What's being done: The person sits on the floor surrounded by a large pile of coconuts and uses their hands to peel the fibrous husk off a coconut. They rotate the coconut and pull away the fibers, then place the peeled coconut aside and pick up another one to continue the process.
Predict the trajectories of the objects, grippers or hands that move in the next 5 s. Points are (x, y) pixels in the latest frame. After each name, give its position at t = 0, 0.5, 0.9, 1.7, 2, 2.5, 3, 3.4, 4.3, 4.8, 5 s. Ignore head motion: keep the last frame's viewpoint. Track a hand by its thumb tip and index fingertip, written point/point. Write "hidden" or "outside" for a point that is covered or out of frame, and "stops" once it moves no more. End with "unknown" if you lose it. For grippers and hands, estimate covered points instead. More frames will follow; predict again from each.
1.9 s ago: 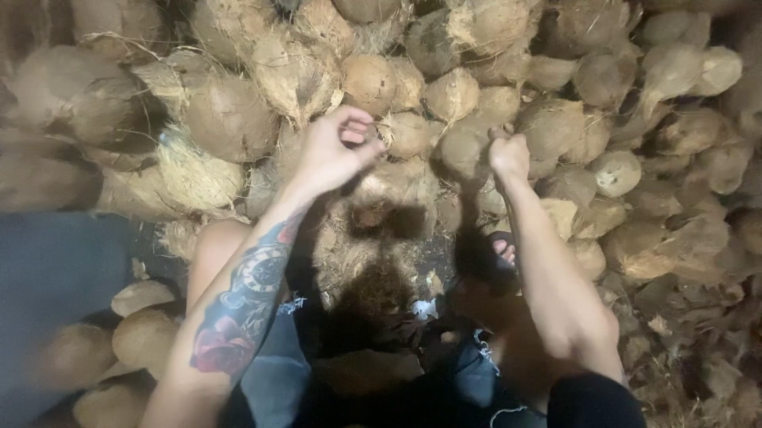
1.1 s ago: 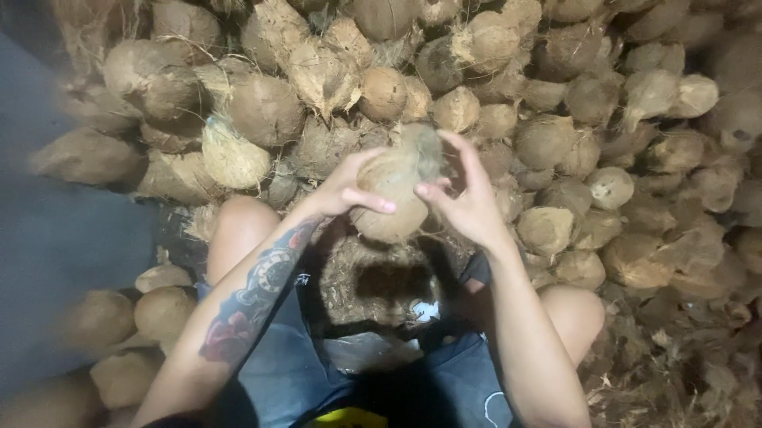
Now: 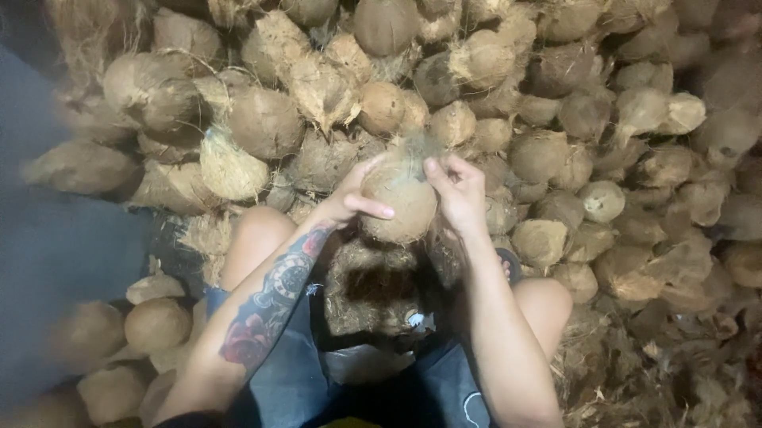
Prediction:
brown coconut with a small white sprout: (399, 200) (397, 204) (400, 192) (400, 188) (394, 184) (386, 179) (364, 172) (376, 179) (389, 191) (393, 193) (386, 200)
bunch of coconut husk fibers: (420, 150) (422, 151) (455, 133) (475, 135) (482, 129) (472, 121) (462, 113) (479, 122) (498, 148) (493, 129) (420, 99)
left hand: (404, 222)/(411, 160) (408, 216)/(390, 160) (405, 214)/(389, 155) (406, 185)/(366, 171) (395, 181)/(362, 173) (384, 175)/(359, 177) (342, 168)/(349, 158) (351, 168)/(359, 162) (361, 173)/(378, 171) (371, 202)/(371, 183) (372, 215)/(357, 195)
right hand: (425, 157)/(428, 159) (422, 153)/(420, 159) (469, 135)/(447, 144) (455, 153)/(435, 155) (471, 149)/(442, 151) (451, 151)/(433, 149) (416, 155)/(412, 164) (445, 152)/(432, 154) (456, 151)/(431, 171) (471, 129)/(448, 150) (435, 147)/(426, 137)

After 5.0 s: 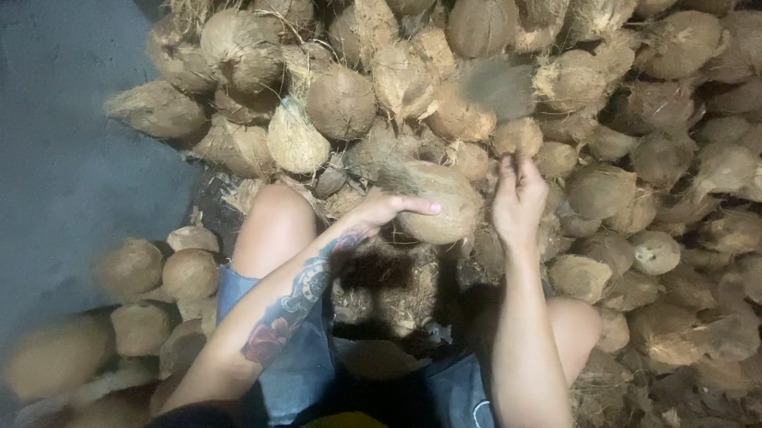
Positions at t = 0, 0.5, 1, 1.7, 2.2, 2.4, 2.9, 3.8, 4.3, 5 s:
brown coconut with a small white sprout: (437, 203) (421, 215) (412, 233) (428, 215) (441, 220) (441, 222) (446, 218) (447, 232) (431, 203) (430, 202)
bunch of coconut husk fibers: (506, 109) (396, 185) (405, 176) (440, 148) (524, 153) (538, 150) (564, 141) (586, 181) (614, 189) (507, 170)
left hand: (427, 216)/(412, 193) (443, 244)/(439, 215) (445, 254)/(437, 227) (447, 247)/(447, 200) (443, 252)/(459, 194) (447, 254)/(465, 190) (450, 232)/(462, 181) (444, 234)/(464, 195) (429, 188)/(436, 161) (436, 179)/(428, 168)
right hand: (510, 162)/(502, 150) (407, 218)/(410, 182) (433, 186)/(435, 185) (433, 187)/(438, 202) (522, 176)/(490, 189) (521, 174)/(490, 201) (512, 174)/(493, 168) (576, 177)/(556, 167) (528, 188)/(566, 180) (496, 203)/(523, 169)

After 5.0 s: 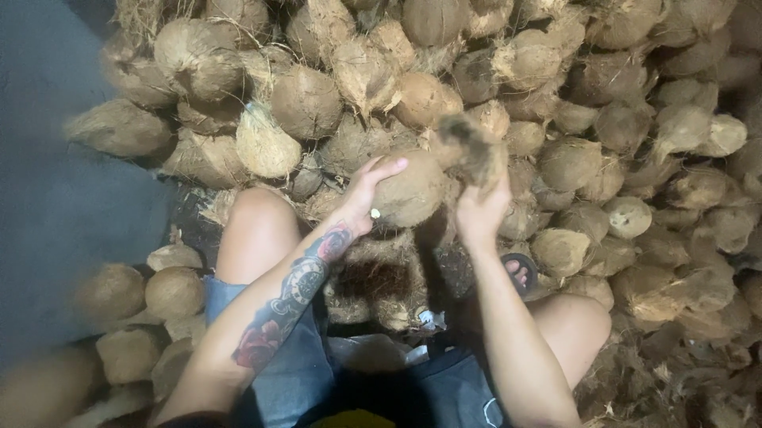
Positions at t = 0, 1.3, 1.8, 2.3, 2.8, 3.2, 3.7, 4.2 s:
brown coconut with a small white sprout: (405, 189) (405, 187) (403, 191) (403, 187) (410, 191) (407, 208) (412, 209) (419, 213)
bunch of coconut husk fibers: (475, 150) (495, 162) (442, 164) (499, 163) (519, 168) (454, 161) (461, 162) (461, 162)
left hand: (407, 165)/(400, 157) (396, 162)/(388, 159) (406, 164)/(392, 161) (407, 164)/(396, 156) (418, 174)/(408, 156) (432, 208)/(416, 160) (426, 228)/(425, 166) (426, 246)/(435, 168)
right hand: (469, 184)/(490, 147) (474, 175)/(498, 141) (413, 185)/(414, 181) (439, 180)/(446, 168) (486, 165)/(487, 167) (433, 186)/(437, 186) (441, 185)/(444, 181) (453, 178)/(450, 182)

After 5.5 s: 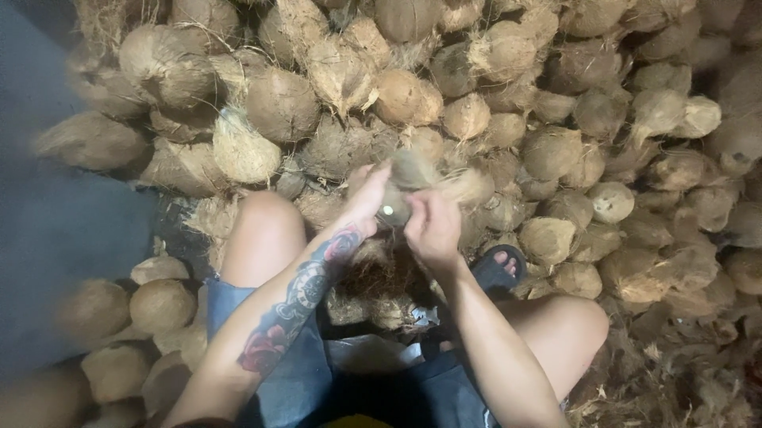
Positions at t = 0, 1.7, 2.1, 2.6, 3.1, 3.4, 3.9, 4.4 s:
brown coconut with a small white sprout: (396, 197) (392, 172) (408, 174) (409, 166) (404, 163) (405, 170) (401, 163) (398, 172)
bunch of coconut husk fibers: (438, 180) (456, 194) (466, 183) (492, 162) (484, 169) (474, 182) (451, 186) (468, 182)
left hand: (383, 163)/(383, 172) (405, 144)/(423, 162) (392, 140)/(418, 157) (373, 134)/(406, 141) (376, 134)/(407, 152) (375, 138)/(402, 153) (373, 138)/(400, 153) (372, 140)/(394, 157)
right hand: (407, 196)/(405, 200) (423, 222)/(425, 230) (448, 197)/(447, 203) (436, 188)/(454, 152) (406, 200)/(447, 156) (412, 202)/(440, 177) (424, 193)/(425, 194) (442, 185)/(438, 192)

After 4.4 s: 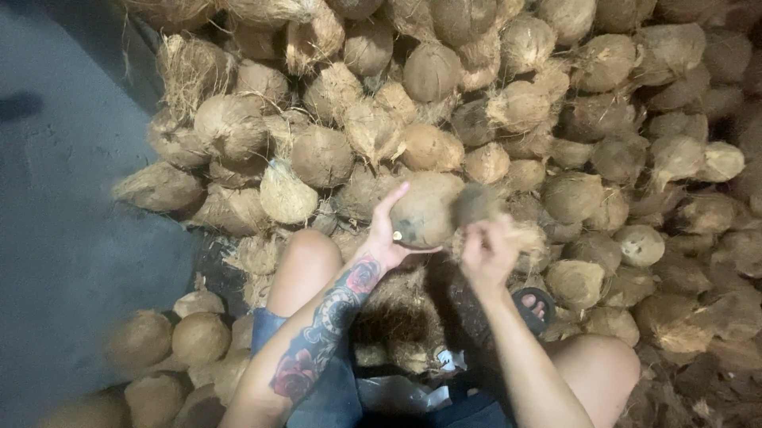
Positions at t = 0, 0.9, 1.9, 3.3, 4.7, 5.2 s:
brown coconut with a small white sprout: (427, 210) (444, 223) (438, 214) (440, 223) (457, 228) (439, 208)
bunch of coconut husk fibers: (494, 220) (542, 195) (555, 190) (527, 202) (594, 185) (483, 221)
left hand: (405, 182)/(423, 197) (422, 194)/(438, 202) (415, 193)/(435, 196) (430, 204)/(429, 195) (431, 199)/(454, 202) (409, 182)/(424, 200)
right hand: (469, 222)/(466, 229) (514, 203)/(509, 196) (521, 195)/(525, 202) (494, 205)/(495, 208) (560, 193)/(558, 193) (438, 247)/(447, 251)

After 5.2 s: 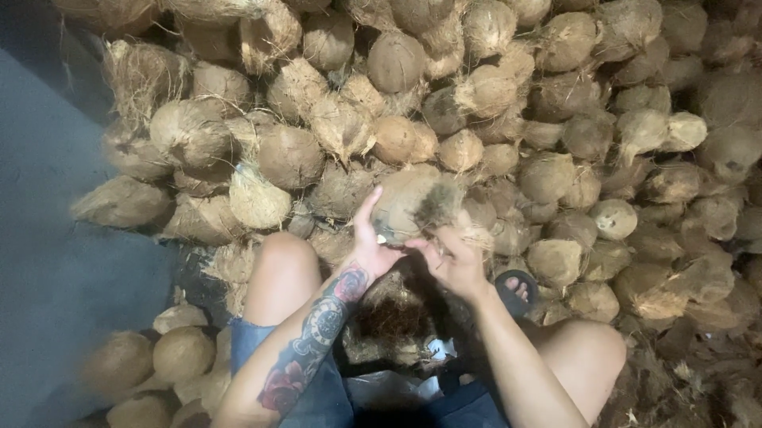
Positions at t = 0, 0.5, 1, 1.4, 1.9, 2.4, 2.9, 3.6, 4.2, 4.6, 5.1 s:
brown coconut with a small white sprout: (411, 206) (409, 212) (409, 212) (403, 209) (404, 210) (410, 222) (407, 223) (411, 225) (346, 219) (227, 252) (409, 221)
bunch of coconut husk fibers: (456, 214) (527, 189) (475, 199) (482, 210) (497, 192) (486, 195) (467, 203) (569, 236) (701, 282) (546, 179) (726, 386)
left hand: (377, 182)/(396, 198) (378, 190)/(395, 206) (380, 189)/(391, 208) (370, 185)/(386, 205) (385, 187)/(383, 202) (405, 202)/(393, 206) (398, 202)/(390, 206) (409, 200)/(400, 203) (334, 200)/(341, 200) (199, 240)/(211, 232) (400, 195)/(393, 199)
right hand: (413, 244)/(423, 247) (484, 198)/(484, 195) (445, 216)/(442, 217) (425, 222)/(430, 215) (451, 202)/(449, 200) (455, 211)/(451, 213) (443, 225)/(441, 224) (557, 261)/(555, 264) (661, 286)/(663, 279) (512, 201)/(508, 198) (646, 394)/(671, 385)

